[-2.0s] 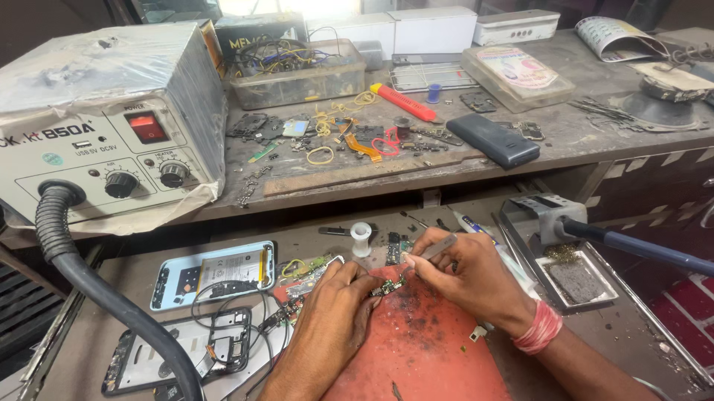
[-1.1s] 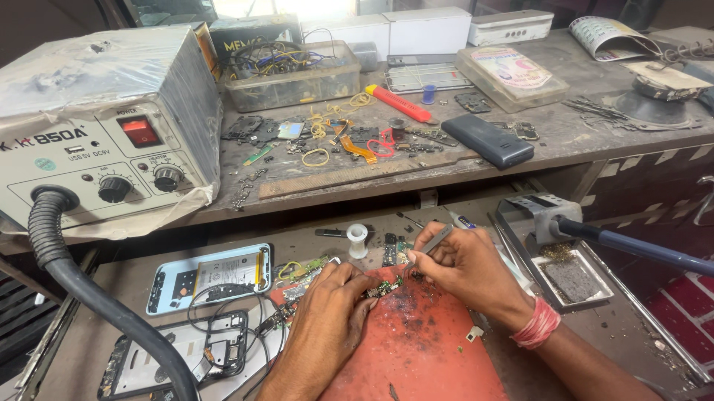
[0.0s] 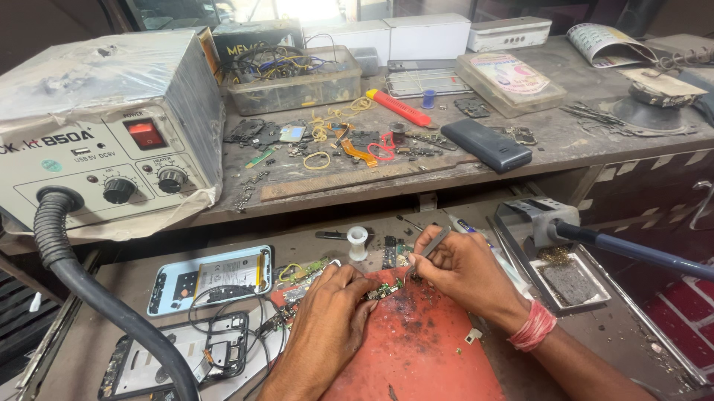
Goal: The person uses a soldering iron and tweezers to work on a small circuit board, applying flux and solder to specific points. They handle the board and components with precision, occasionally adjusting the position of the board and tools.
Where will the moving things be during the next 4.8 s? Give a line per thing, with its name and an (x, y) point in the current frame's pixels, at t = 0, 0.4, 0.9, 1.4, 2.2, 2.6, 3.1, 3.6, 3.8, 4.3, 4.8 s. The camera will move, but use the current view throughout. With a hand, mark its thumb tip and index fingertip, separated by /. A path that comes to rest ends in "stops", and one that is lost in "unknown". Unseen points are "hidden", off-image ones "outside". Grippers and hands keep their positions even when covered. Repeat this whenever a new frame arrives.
curved metal tweezers: (426, 251) (427, 250) (427, 250) (437, 247) (435, 294) (433, 304) (416, 278) (423, 290) (426, 292) (437, 307) (434, 305)
small circuit board with USB port: (386, 290) (385, 289) (386, 289) (386, 293) (386, 296) (388, 299) (390, 291) (391, 298) (391, 299) (391, 307) (396, 305)
left hand: (374, 306)/(375, 285) (374, 306)/(375, 285) (373, 304)/(376, 283) (372, 301)/(373, 287) (367, 306)/(373, 290) (374, 312)/(371, 297) (373, 310)/(372, 291) (369, 323)/(375, 273) (368, 320)/(376, 274) (355, 337)/(369, 287) (362, 347)/(384, 284)
right hand: (414, 258)/(423, 265) (415, 259)/(423, 264) (415, 257)/(422, 261) (420, 251)/(430, 256) (442, 305)/(427, 281) (444, 321)/(425, 299) (429, 314)/(415, 286) (438, 317)/(423, 296) (438, 315)/(427, 297) (431, 324)/(436, 291) (435, 321)/(436, 286)

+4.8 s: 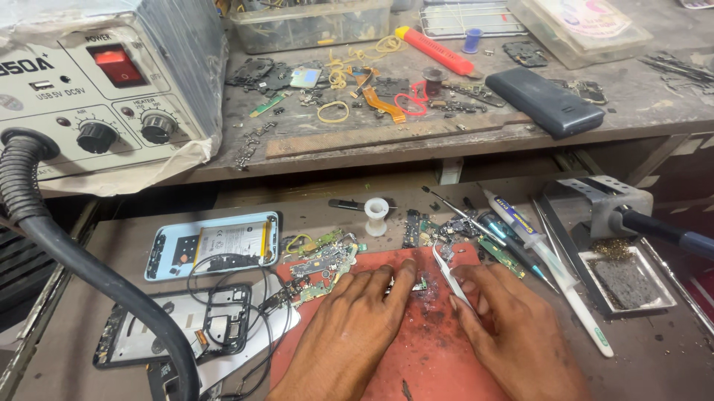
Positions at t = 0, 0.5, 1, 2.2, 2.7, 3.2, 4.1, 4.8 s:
curved metal tweezers: (455, 286) (450, 286) (448, 287) (449, 292) (467, 286) (474, 285) (483, 270) (497, 291)
small circuit board with USB port: (413, 285) (408, 284) (379, 292) (379, 281) (391, 282) (410, 285) (419, 289) (425, 298)
left hand: (371, 327)/(400, 261) (367, 319)/(387, 252) (357, 323)/(353, 267) (364, 298)/(359, 247) (375, 300)/(368, 256) (392, 299)/(379, 242) (402, 304)/(373, 235) (408, 318)/(393, 259)
right hand: (456, 305)/(460, 266) (454, 304)/(461, 264) (454, 310)/(465, 283) (453, 312)/(453, 279) (466, 306)/(464, 273) (470, 295)/(474, 274) (478, 288)/(485, 264) (459, 301)/(458, 278)

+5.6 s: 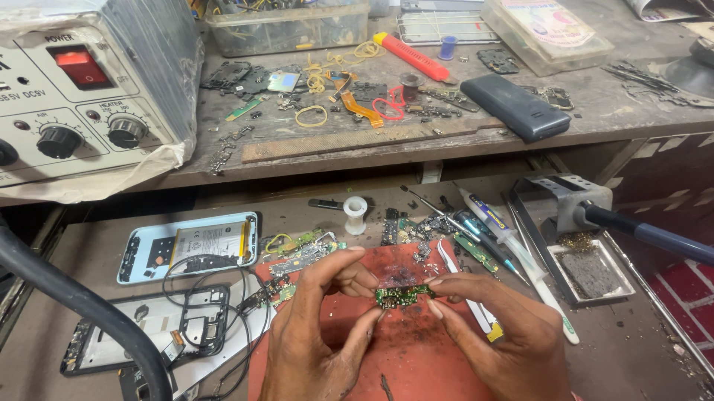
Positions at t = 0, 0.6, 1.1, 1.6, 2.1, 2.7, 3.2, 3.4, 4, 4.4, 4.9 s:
small circuit board with USB port: (402, 295) (402, 296) (406, 297) (407, 301) (402, 297) (354, 281) (382, 275) (384, 290) stops
left hand: (378, 316)/(354, 250) (382, 317)/(355, 248) (382, 322)/(378, 290) (386, 312)/(382, 298) (379, 318)/(379, 278) (339, 303)/(335, 273) (364, 296)/(360, 269) (359, 310)/(364, 277) (362, 269)/(378, 231) (381, 251)/(386, 243) (391, 232)/(395, 210)
right hand: (437, 307)/(441, 283) (438, 307)/(442, 283) (437, 307)/(444, 283) (438, 305)/(443, 286) (430, 314)/(431, 283) (459, 283)/(464, 264) (482, 275)/(496, 243) (484, 276)/(495, 244) (440, 297)/(445, 276) (442, 306)/(442, 282) (444, 306)/(440, 281)

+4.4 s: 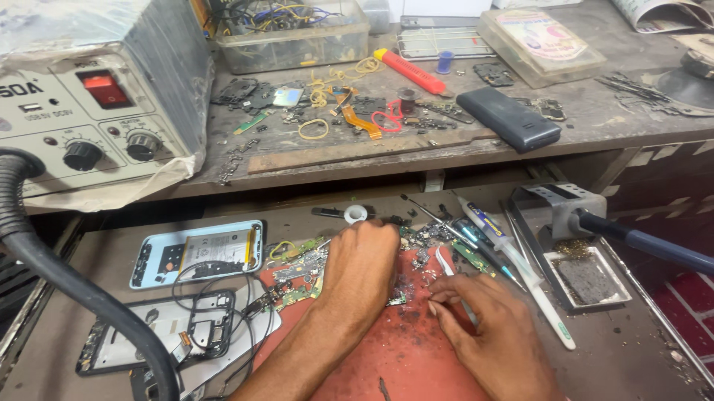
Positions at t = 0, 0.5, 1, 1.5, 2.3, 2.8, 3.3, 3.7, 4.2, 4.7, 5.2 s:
long green circuit board: (320, 275) (320, 275) (320, 275) (320, 275) (320, 275) (307, 261) (309, 261) (309, 266) (396, 308) (380, 275) (396, 288)
silver-gray circuit board: (298, 270) (298, 270) (298, 270) (298, 270) (308, 259) hidden hidden hidden (300, 268) stops
left hand: (379, 257)/(384, 249) (388, 239)/(392, 218) (386, 235)/(386, 222) (311, 226)/(313, 219) (307, 297)/(292, 249) (296, 285)/(290, 240) (288, 275)/(285, 231) (282, 286)/(300, 257) (363, 320)/(377, 302) (356, 292)/(360, 262) (370, 299)/(375, 275)
right hand: (438, 310)/(438, 287) (439, 310)/(435, 286) (438, 309)/(438, 289) (433, 308)/(438, 288) (434, 307)/(433, 282) (430, 306)/(432, 284) (435, 308)/(434, 285) (435, 307)/(434, 284) (434, 307)/(436, 296) (432, 309)/(432, 295) (593, 267)/(603, 267)

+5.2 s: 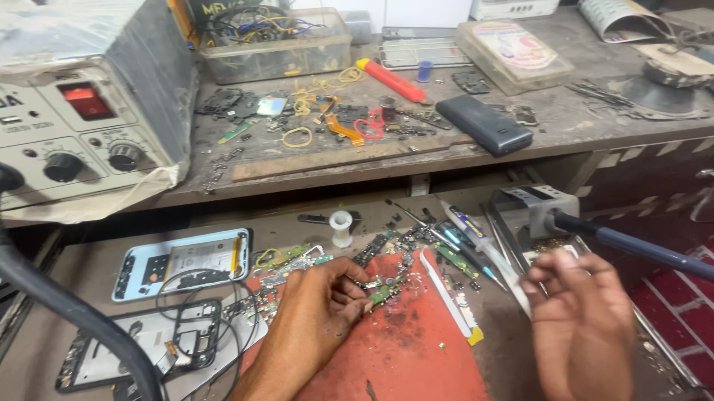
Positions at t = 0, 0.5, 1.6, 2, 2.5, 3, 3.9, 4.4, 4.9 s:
blue-handled soldering iron: (625, 242) (650, 247) outside (672, 261) (637, 272) (633, 273) (637, 274) (647, 270) (669, 263)
white and green toothbrush: (513, 284) (513, 284) (513, 284) (513, 284) (527, 300) (504, 300) (495, 311) (490, 282) (492, 279)
flux syringe with blue label: (467, 225) (467, 225) (467, 225) (467, 225) (465, 221) (461, 221) (442, 231) (453, 234) (456, 236)
teal and black screwdriver: (470, 252) (470, 252) (470, 252) (470, 252) (470, 252) (456, 248) (434, 242) (441, 247) (443, 247)
left hand: (359, 302)/(364, 278) (371, 297)/(373, 283) (370, 301)/(371, 272) (450, 304)/(481, 264) (500, 297)/(509, 282) (481, 290)/(497, 277) (475, 305)/(487, 280) (487, 335)/(505, 304) (479, 339)/(505, 308)
right hand: (570, 266)/(579, 265) (609, 235)/(608, 221) outside/(695, 260) (653, 243)/(638, 231) (621, 250)/(588, 233) (618, 254)/(584, 237) (621, 253)/(588, 237) (646, 249)/(600, 240) (660, 247)/(625, 238)

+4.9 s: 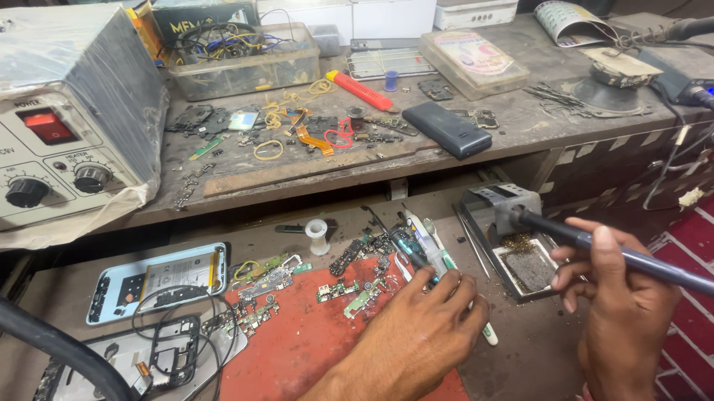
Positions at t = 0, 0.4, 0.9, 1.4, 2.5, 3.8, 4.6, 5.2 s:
blue-handled soldering iron: (614, 252) (598, 261) (603, 260) (629, 269) (615, 268) (630, 278) (625, 282) (618, 278)
white and green toothbrush: (460, 278) (465, 292) stops
left hand: (449, 337)/(471, 305) (440, 337)/(441, 322) (414, 318)/(390, 321) (427, 318)/(404, 318) (414, 295)/(392, 298) (408, 327)/(423, 286) (404, 312)/(417, 283) (402, 313)/(415, 283)
right hand: (604, 238)/(576, 231) (583, 243)/(564, 246) (605, 239)/(575, 273) (610, 248)/(604, 255) (579, 252)/(579, 253) (604, 249)/(591, 255) (584, 252)/(579, 254) (576, 249)/(572, 253)

